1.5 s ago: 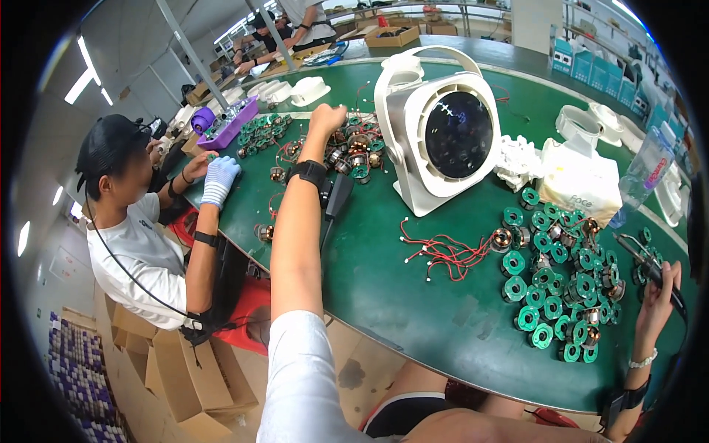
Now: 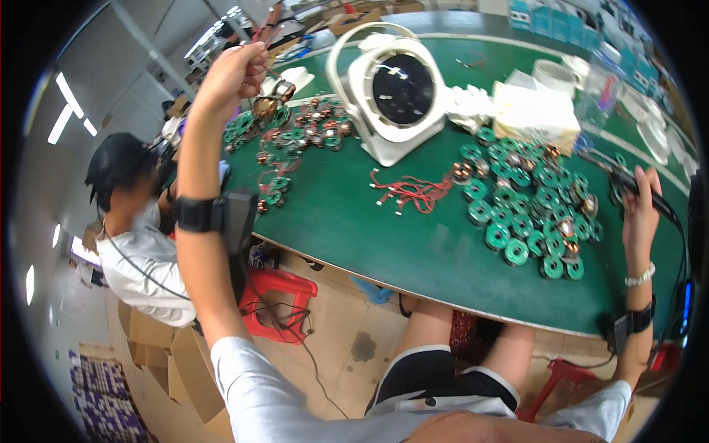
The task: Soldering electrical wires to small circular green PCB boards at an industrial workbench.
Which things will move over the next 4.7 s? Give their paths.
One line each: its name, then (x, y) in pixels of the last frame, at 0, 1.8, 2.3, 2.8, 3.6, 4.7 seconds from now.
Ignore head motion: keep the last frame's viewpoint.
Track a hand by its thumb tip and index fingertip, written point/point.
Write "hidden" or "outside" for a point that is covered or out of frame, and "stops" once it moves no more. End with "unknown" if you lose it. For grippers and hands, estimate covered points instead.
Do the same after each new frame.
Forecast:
black soldering iron: (631, 183) (662, 174) (661, 172) (645, 186) (612, 203) (612, 201)
bunch of wired green PCB coils: (269, 106) (529, 187) stops
left hand: (264, 43)/(258, 62) (551, 138)/(562, 119) (527, 150)/(524, 147) (527, 167)/(539, 160) (523, 160)/(534, 157) (523, 160)/(539, 157)
right hand: (638, 169)/(641, 184) (673, 166)/(672, 188) (673, 168)/(673, 184) (658, 171)/(661, 192) (626, 180)/(634, 202) (624, 183)/(634, 202)

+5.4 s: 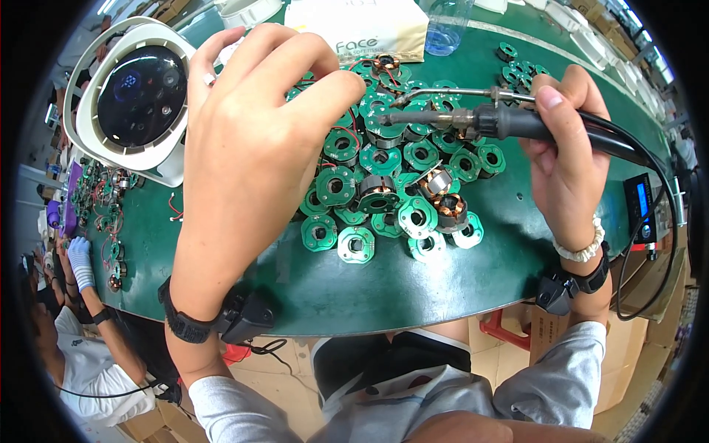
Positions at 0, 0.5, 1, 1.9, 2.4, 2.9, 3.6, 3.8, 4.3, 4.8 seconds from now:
black soldering iron: (521, 123) (564, 108) (558, 105) (569, 93) (535, 105) (530, 109) (533, 107) (533, 107) (570, 87) (596, 73)
round green PCB coil with red lead: (384, 125) (385, 128) (385, 128) (393, 107) (396, 109) (396, 115) (399, 115) (400, 115) (398, 117) (459, 143)
left hand: (318, 101)/(335, 87) (337, 117)/(347, 102) (303, 161)/(295, 163) (347, 95)/(348, 83) (339, 93)/(354, 80) (345, 97)/(363, 83) (347, 102)/(372, 87) (344, 107)/(373, 89) (345, 110)/(374, 92) (354, 75)/(364, 66)
right hand: (540, 88)/(564, 125) (594, 85)/(602, 113) (580, 77)/(595, 115) (596, 67)/(605, 99) (558, 66)/(578, 109) stops

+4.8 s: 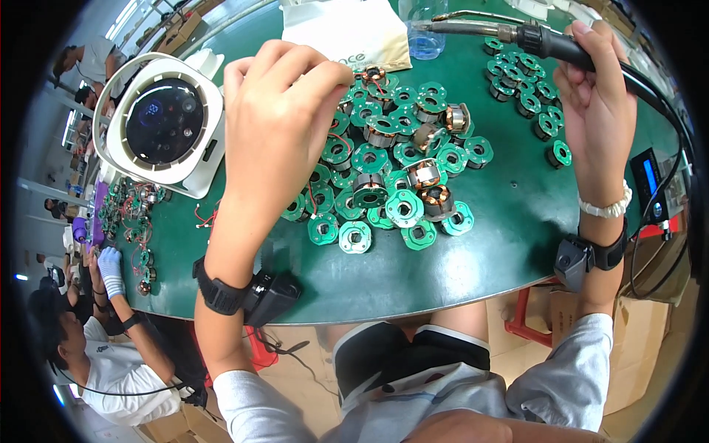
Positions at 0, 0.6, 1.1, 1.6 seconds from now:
round green PCB coil with wire: (337, 152) hidden hidden (367, 110)
left hand: (337, 92)/(342, 84) (314, 54)/(307, 30) (333, 154)/(344, 142) (347, 64)/(338, 62)

